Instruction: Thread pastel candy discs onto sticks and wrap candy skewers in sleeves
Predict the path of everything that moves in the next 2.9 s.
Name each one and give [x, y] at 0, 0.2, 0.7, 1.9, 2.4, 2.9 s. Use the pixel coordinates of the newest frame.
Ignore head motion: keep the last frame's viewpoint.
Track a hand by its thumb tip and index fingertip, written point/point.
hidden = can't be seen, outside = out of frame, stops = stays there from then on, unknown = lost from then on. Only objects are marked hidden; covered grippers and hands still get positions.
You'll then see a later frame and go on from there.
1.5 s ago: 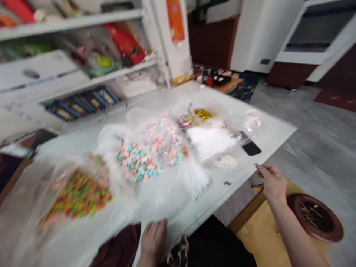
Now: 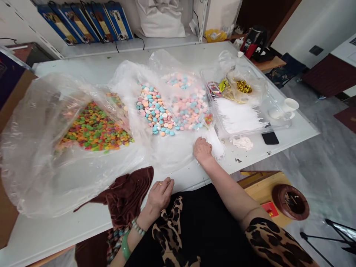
bundle of white sticks: hidden hidden [215, 160] [180, 177] [173, 186] hidden
left hand: [166, 188]/[174, 181] [165, 186]/[173, 179] [162, 187]/[169, 180] [194, 178]/[185, 154] [182, 185]/[180, 166] [154, 164]/[162, 155]
right hand: [198, 146]/[198, 143] [201, 145]/[200, 141] [208, 155]/[209, 152] [184, 175]/[181, 174] [170, 184]/[168, 183] unknown

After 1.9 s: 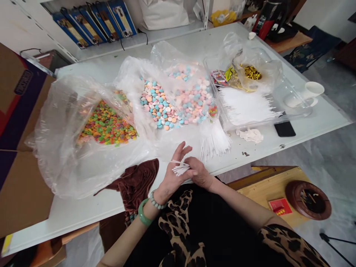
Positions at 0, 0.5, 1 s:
bundle of white sticks: [181, 169] [173, 177] hidden
left hand: [194, 170]/[185, 146] [179, 177]/[178, 159] [152, 156]/[162, 148]
right hand: [185, 168]/[183, 167] [172, 176]/[170, 175] unknown

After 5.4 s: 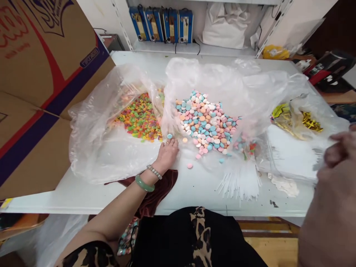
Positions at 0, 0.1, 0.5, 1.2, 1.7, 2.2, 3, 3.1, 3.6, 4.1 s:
bundle of white sticks: hidden [324, 164] [191, 181] [210, 179] [213, 168] [210, 167] [204, 176] [204, 176] [204, 177] [206, 174]
blue candy disc: [170, 136] [170, 136] [170, 136] [170, 136] [170, 136] [175, 146] [188, 167] [188, 167] [188, 168] [190, 170]
pink candy disc: [190, 165] [190, 165] [190, 165] hidden hidden hidden hidden [186, 176] [186, 177] [185, 167]
left hand: [176, 148]/[178, 141] [176, 150]/[179, 145] [188, 177]/[185, 181] [191, 171]/[192, 173] [182, 149]/[181, 149] [173, 142]/[175, 141] [188, 166]/[190, 164] [189, 167]/[191, 165] [190, 168]/[191, 168] [189, 169]/[191, 164]

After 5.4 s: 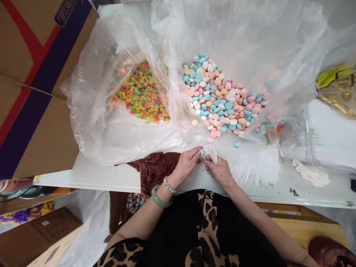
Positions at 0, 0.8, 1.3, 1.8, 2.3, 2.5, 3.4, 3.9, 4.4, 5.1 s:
bundle of white sticks: [214, 155] [211, 152] [213, 153] [209, 152] [208, 154] [212, 152] [222, 155] [245, 152] [246, 150] [231, 157]
white skewer stick: [204, 157] [198, 154] [200, 156] [194, 150] [198, 151] [198, 152] [212, 153] [228, 148] [229, 146] [217, 150]
blue candy disc: [203, 154] [199, 156] [201, 157] [197, 153] [201, 153] [201, 154] [214, 154] [233, 151] [235, 150] [225, 154]
pink candy disc: [201, 152] [197, 153] [199, 154] [194, 150] [198, 151] [198, 152] [211, 153] [229, 149] [230, 148] [220, 152]
yellow candy ring: hidden hidden hidden [180, 138] [191, 143] [191, 144] [209, 150] [226, 147] [228, 145] [217, 150]
left hand: [202, 153]/[204, 149] [165, 121]/[168, 120] [167, 127]/[169, 126] [180, 137]/[181, 139] [191, 142]/[191, 142] [191, 142]/[191, 141] [213, 148]/[210, 154] [210, 145]/[213, 142] [216, 137]/[221, 135] [213, 135]/[213, 131]
right hand: [206, 162]/[204, 163] [201, 159]/[203, 161] [203, 161]/[204, 163] [199, 158]/[200, 160] [204, 156]/[203, 160] [203, 157]/[204, 161] [212, 157]/[213, 162] [231, 154]/[231, 158] [231, 154]/[231, 157] [225, 157]/[222, 160]

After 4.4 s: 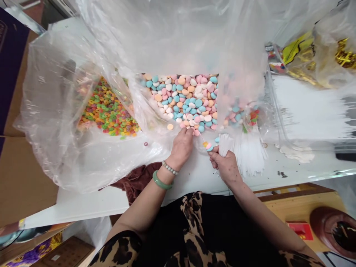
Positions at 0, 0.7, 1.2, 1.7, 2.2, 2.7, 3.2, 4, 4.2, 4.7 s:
bundle of white sticks: [224, 145] [211, 155] [208, 155] [206, 153] [201, 151] [199, 152] [198, 154] [194, 164] [195, 164] [197, 160]
white skewer stick: [206, 145] [196, 151] [194, 151] [194, 152] [190, 150] [185, 152] [182, 152] [179, 161] [180, 162] [182, 159]
blue candy disc: [210, 148] [201, 155] [200, 156] [197, 154] [193, 151] [189, 155] [188, 156] [186, 165] [186, 165] [188, 163]
pink candy disc: [208, 146] [199, 152] [198, 154] [195, 152] [190, 150] [187, 154] [186, 154] [183, 163] [184, 163] [185, 161]
yellow candy ring: [205, 144] [196, 151] [195, 152] [193, 151] [189, 152] [185, 152] [183, 153] [180, 162] [181, 162] [183, 160]
pale pink candy disc: hidden [185, 140] [183, 142] [189, 145] [186, 148] [183, 151] [181, 151] [178, 160] [178, 160] [180, 158]
pink candy disc: hidden hidden hidden hidden hidden [180, 148] [179, 149] [175, 158] [175, 158] [177, 156]
left hand: [194, 137]/[198, 135] [185, 139]/[186, 134] [185, 141]/[187, 136] [190, 144]/[192, 142] [187, 147]/[187, 139] [143, 142]/[146, 143] [136, 139]/[140, 136] [168, 151]/[172, 152] [168, 150]/[171, 150] [171, 149]/[174, 149]
right hand: [210, 152]/[212, 155] [204, 158]/[202, 160] [203, 157]/[203, 164] [200, 157]/[201, 162] [195, 155]/[195, 157] [190, 160]/[192, 161] [189, 161]/[191, 162] [189, 168]/[190, 171] [189, 168]/[190, 172] [191, 165]/[192, 169]

